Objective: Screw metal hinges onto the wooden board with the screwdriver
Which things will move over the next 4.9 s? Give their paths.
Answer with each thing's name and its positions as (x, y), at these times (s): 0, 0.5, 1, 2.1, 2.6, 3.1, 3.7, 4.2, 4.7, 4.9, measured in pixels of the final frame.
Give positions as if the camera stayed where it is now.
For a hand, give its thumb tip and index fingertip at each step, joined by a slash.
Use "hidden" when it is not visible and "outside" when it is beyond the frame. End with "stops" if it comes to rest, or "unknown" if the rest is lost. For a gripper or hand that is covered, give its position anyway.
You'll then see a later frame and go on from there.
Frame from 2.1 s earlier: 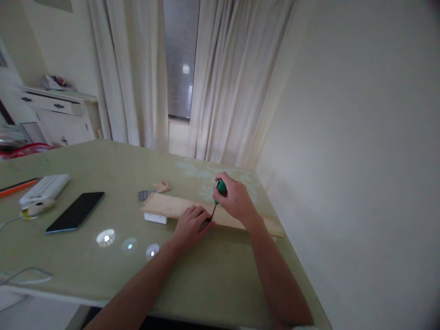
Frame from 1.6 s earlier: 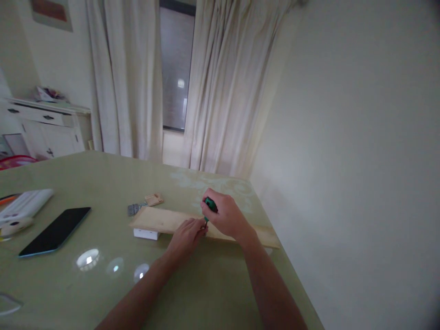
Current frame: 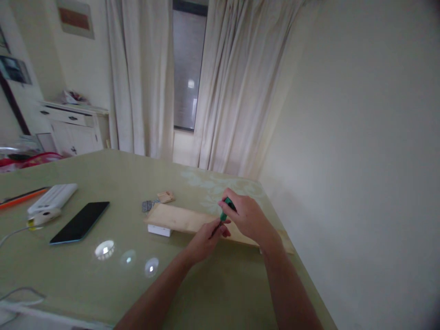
left hand: (225, 227)/(229, 232) (224, 224)/(228, 229) (226, 226)/(226, 230) (220, 231)/(221, 224) (212, 230)/(215, 235) (221, 225)/(222, 228) stops
right hand: (221, 204)/(222, 207) (220, 199)/(229, 207) (224, 201)/(226, 204) (220, 201)/(221, 197) (223, 200)/(221, 191) (218, 200)/(222, 194) (218, 201)/(224, 200) stops

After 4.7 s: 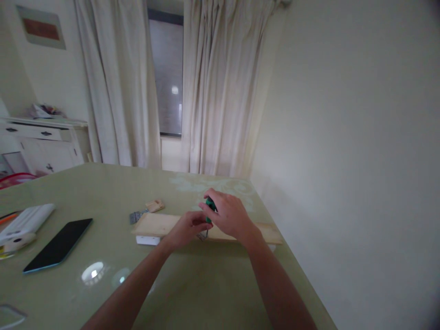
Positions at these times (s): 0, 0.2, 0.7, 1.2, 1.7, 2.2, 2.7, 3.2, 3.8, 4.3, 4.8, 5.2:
left hand: (210, 226)/(212, 227) (211, 225)/(214, 227) (212, 224)/(210, 225) (213, 225)/(209, 225) (213, 225)/(213, 225) (210, 225)/(208, 225) (213, 226)/(212, 225) (212, 225)/(209, 227) (213, 228)/(213, 225) (212, 226)/(210, 226) (214, 227)/(209, 226) (205, 234)/(208, 236)
right hand: (201, 204)/(205, 201) (203, 202)/(207, 200) (202, 202)/(207, 201) (205, 200)/(210, 196) (207, 201)/(207, 191) (204, 201)/(207, 193) (205, 202)/(205, 186) stops

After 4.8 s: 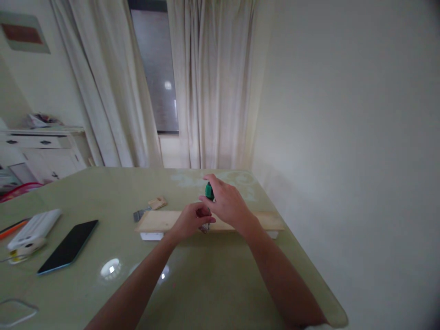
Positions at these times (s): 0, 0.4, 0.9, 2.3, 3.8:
green-handled screwdriver: (209, 198) (207, 196) (208, 197) (209, 196) (222, 185)
left hand: (214, 218)/(209, 218) (207, 226)/(210, 227) (209, 225)/(210, 226) (208, 227)/(212, 225) (214, 225)/(211, 226)
right hand: (202, 197)/(203, 179) (206, 197)/(202, 177) (206, 198)/(201, 179) (208, 196)/(201, 178) (220, 184)/(219, 163)

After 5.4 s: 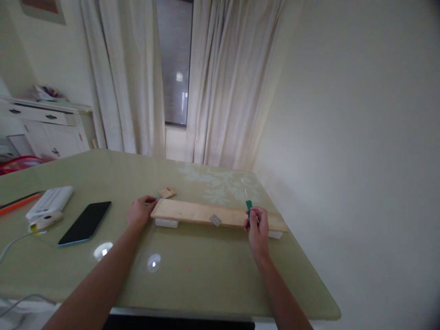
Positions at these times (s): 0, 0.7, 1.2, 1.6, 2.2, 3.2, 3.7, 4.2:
green-handled screwdriver: (249, 205) (250, 206) (246, 209) (244, 206) (249, 205) (243, 207) (232, 220) (158, 208)
small metal hinge: (215, 220) (169, 200) (142, 187) (139, 201) hidden hidden hidden hidden
left hand: (156, 200)/(155, 200) (216, 226)/(225, 220) (144, 186)/(143, 187) (141, 200)/(142, 196) (143, 203)/(143, 201) (143, 196)/(143, 194) (144, 194)/(148, 190) (149, 211)/(161, 207)
right hand: (252, 208)/(251, 210) (252, 212)/(251, 209) (245, 214)/(246, 208) (243, 213)/(243, 210) (267, 224)/(251, 202) (247, 230)/(247, 206) (240, 243)/(239, 211) (153, 236)/(158, 194)

